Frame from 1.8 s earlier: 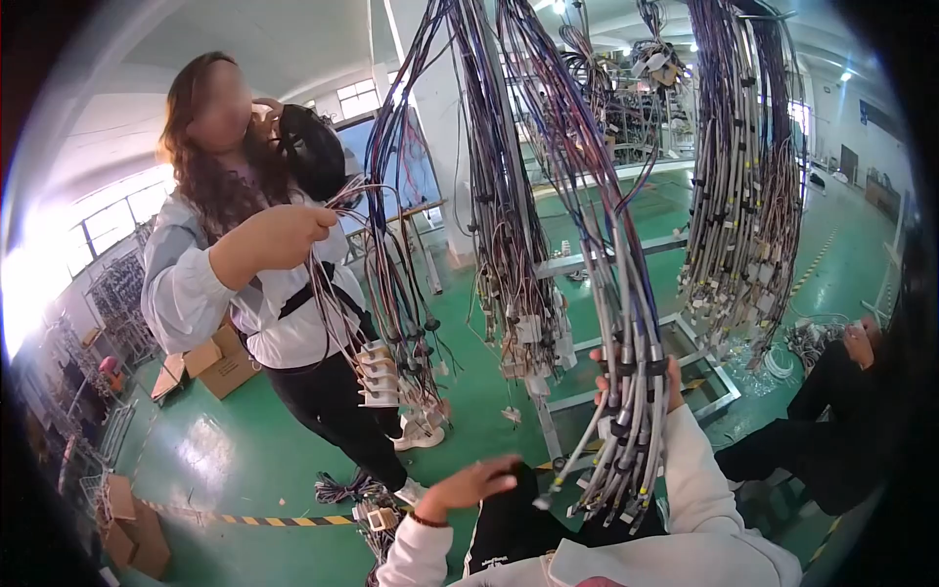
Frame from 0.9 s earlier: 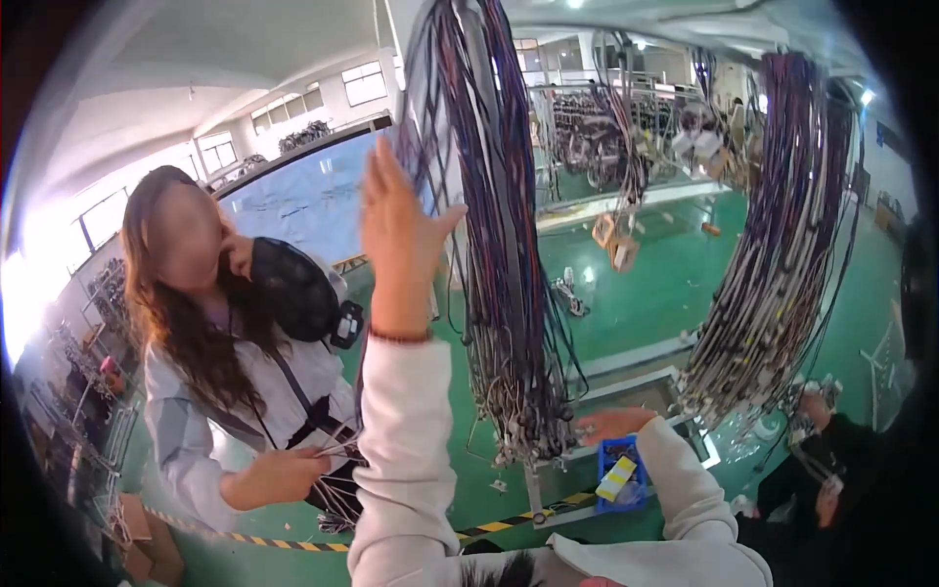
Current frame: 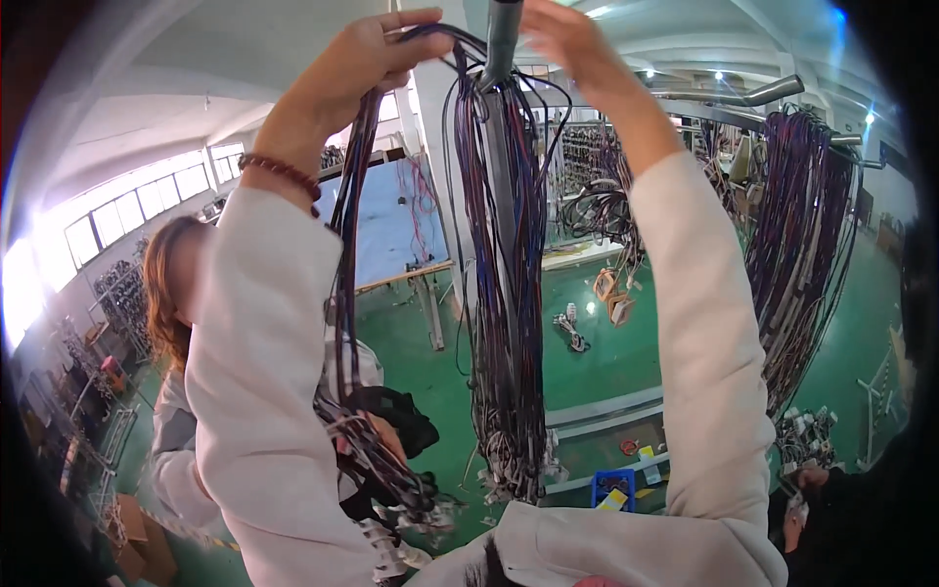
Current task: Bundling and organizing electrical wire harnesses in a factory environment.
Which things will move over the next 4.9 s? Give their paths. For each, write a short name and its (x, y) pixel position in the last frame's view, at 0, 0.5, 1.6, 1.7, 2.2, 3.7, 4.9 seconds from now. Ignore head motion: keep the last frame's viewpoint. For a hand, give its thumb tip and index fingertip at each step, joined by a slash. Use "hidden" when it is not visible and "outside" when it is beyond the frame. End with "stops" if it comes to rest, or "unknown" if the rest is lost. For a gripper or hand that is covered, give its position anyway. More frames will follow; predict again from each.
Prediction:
bundle of multicolored wire harnesses with grey ends: (425, 32) (441, 2) (530, 268) (417, 284) (466, 433) (377, 556) (348, 541)
left hand: (437, 46)/(436, 22) outside unknown
right hand: (525, 18)/(507, 8) (445, 49)/(434, 45) (604, 371)/(588, 380) (574, 380)/(574, 392) (504, 443)/(515, 447) (501, 490)/(512, 487) (424, 522)/(436, 503)

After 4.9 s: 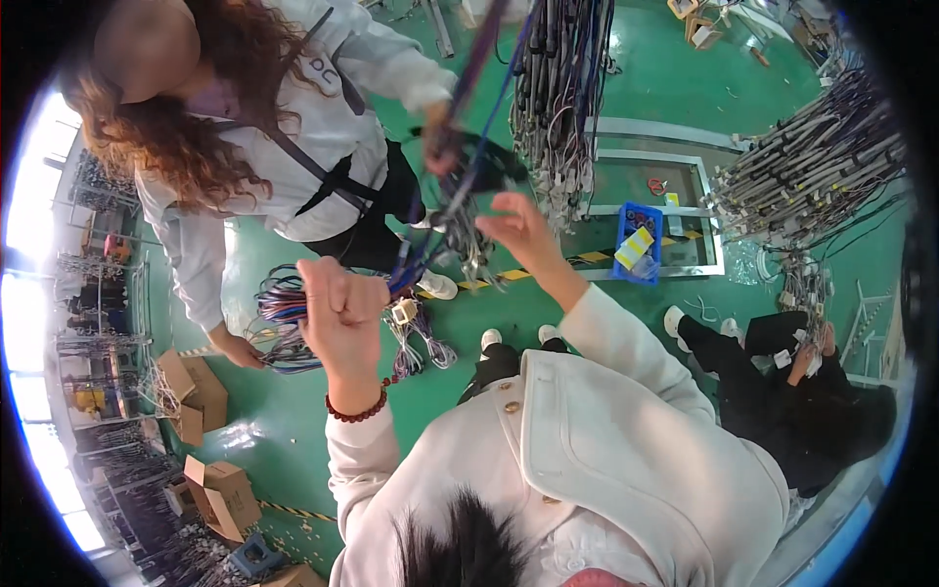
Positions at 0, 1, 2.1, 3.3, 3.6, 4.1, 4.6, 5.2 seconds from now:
bundle of multicolored wire harnesses with grey ends: (389, 286) (372, 261) (271, 351) (362, 375) (360, 437) (455, 400) (465, 334) (484, 336)
left hand: (299, 265)/(331, 304) (280, 254)/(315, 291) (257, 299)/(280, 328) (188, 366)/(236, 395) (160, 487)/(192, 494) (395, 396)/(390, 374) (474, 331)/(486, 334) (484, 393)/(484, 380)
right hand: (480, 237)/(491, 208) (424, 166)/(433, 112) (853, 74)/(830, 69) (487, 319)/(494, 314) (513, 322)/(519, 326) (448, 390)/(463, 385) (445, 430)/(438, 419) (565, 233)/(530, 214)

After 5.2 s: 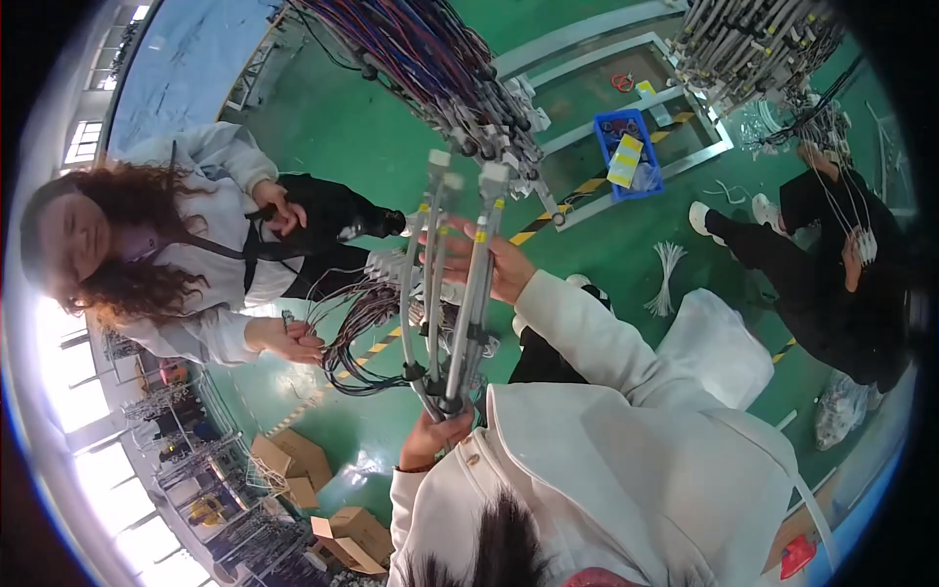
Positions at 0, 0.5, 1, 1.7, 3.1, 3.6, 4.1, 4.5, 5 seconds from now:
bundle of multicolored wire harnesses with grey ends: (440, 367) (448, 379) (498, 363) (502, 368) (488, 322) (464, 299) (409, 342) (473, 273) (460, 269)
left hand: (469, 415)/(470, 399) (480, 425)/(476, 404) (512, 397)/(487, 345) (513, 397)/(500, 346) (514, 330)/(512, 321) (489, 322)/(493, 309) (440, 324)/(440, 295) (470, 293)/(489, 283) (526, 250)/(492, 239)
right hand: (480, 222)/(441, 217) (474, 238)/(440, 228) (620, 237)/(528, 196) (559, 233)/(532, 224) (454, 304)/(456, 298) (444, 315)/(436, 304) (628, 250)/(614, 275) unknown

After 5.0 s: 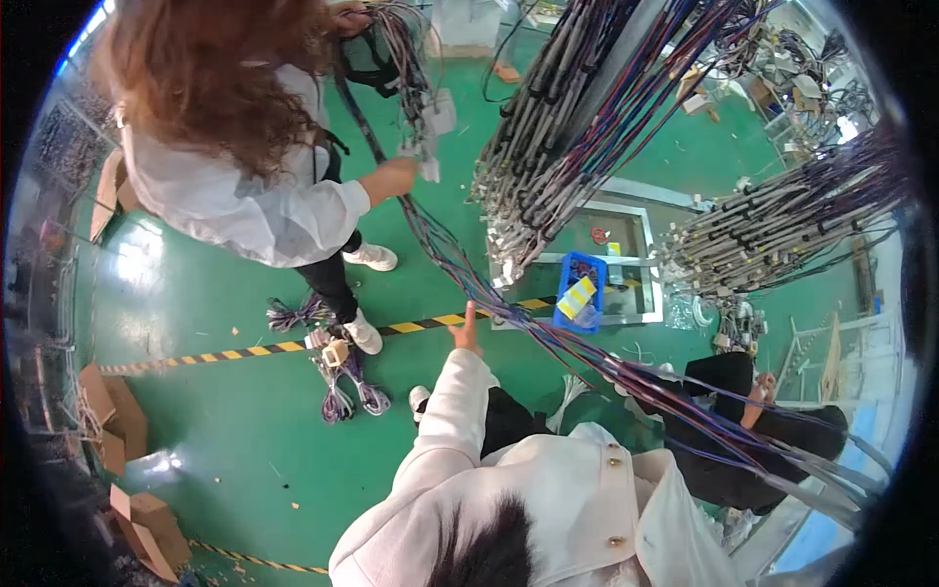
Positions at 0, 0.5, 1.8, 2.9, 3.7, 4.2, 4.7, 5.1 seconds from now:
bundle of multicolored wire harnesses with grey ends: (516, 311) (507, 302) (307, 442) (280, 469) (301, 463) (296, 453) (301, 446) (301, 458)
left hand: (491, 329)/(463, 305) (447, 265)/(470, 245) (331, 395)/(355, 414) (312, 426)/(343, 417) (323, 414)/(339, 399) (313, 408)/(336, 410) (321, 398)/(341, 405) (324, 411)/(345, 421)

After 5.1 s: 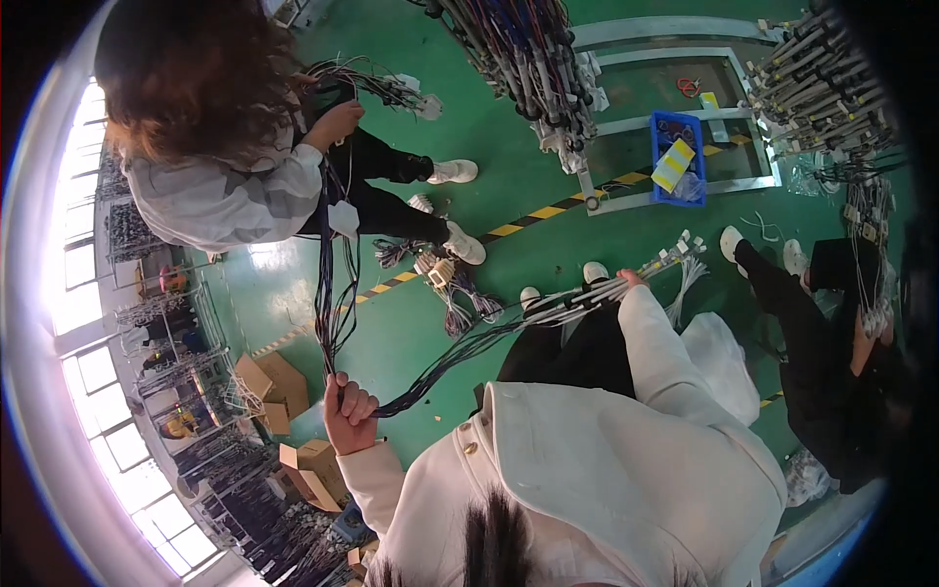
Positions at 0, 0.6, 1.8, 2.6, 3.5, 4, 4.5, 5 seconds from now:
bundle of multicolored wire harnesses with grey ends: (359, 404) (364, 451) (360, 420) (357, 405) (364, 411) (371, 409) (394, 406) (377, 404)
left hand: (329, 379)/(341, 385) (324, 423)/(337, 431) (357, 448)/(374, 463) (360, 419)/(375, 422) stops
right hand: (622, 267)/(623, 269) (600, 273)/(602, 273) (463, 225)/(462, 227) (416, 168)/(420, 172) (437, 165)/(441, 159) (437, 150)/(430, 141) (445, 147)/(445, 137) (442, 153)/(444, 147)

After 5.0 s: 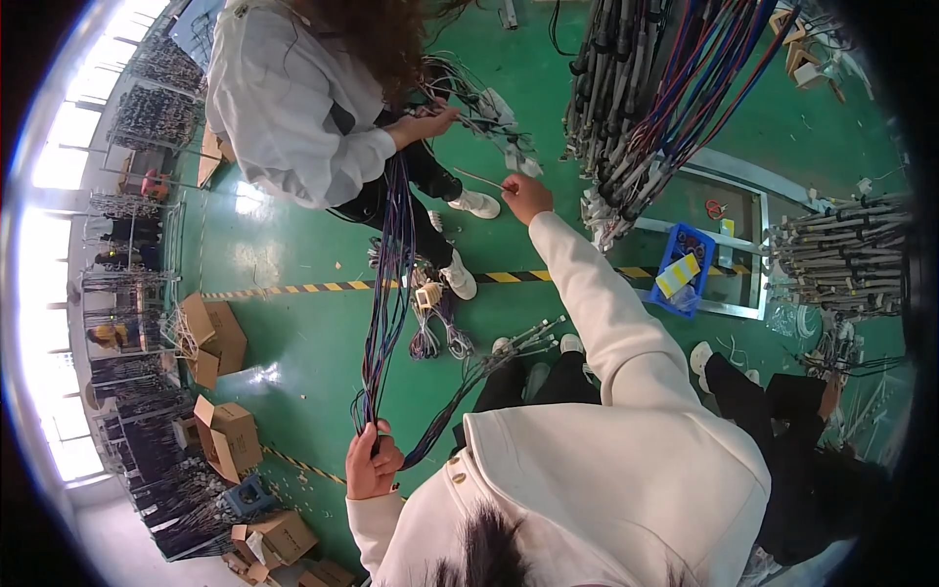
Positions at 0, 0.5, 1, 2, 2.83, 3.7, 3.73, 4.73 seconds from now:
bundle of multicolored wire harnesses with grey ends: (370, 418) (372, 432) (365, 425) (324, 423) (333, 438) stops
left hand: (367, 427)/(385, 433) (372, 441)/(391, 447) (365, 442)/(383, 449) (330, 428)/(344, 435) (328, 443)/(348, 448) (328, 439)/(345, 448) (328, 439)/(346, 447) (335, 439)/(354, 444)
right hand: (504, 194)/(507, 188) (472, 198)/(479, 185) (490, 186)/(503, 173) (575, 182)/(567, 194) (552, 196)/(547, 207) (484, 261)/(484, 274) (483, 259)/(481, 272) (521, 187)/(521, 173)

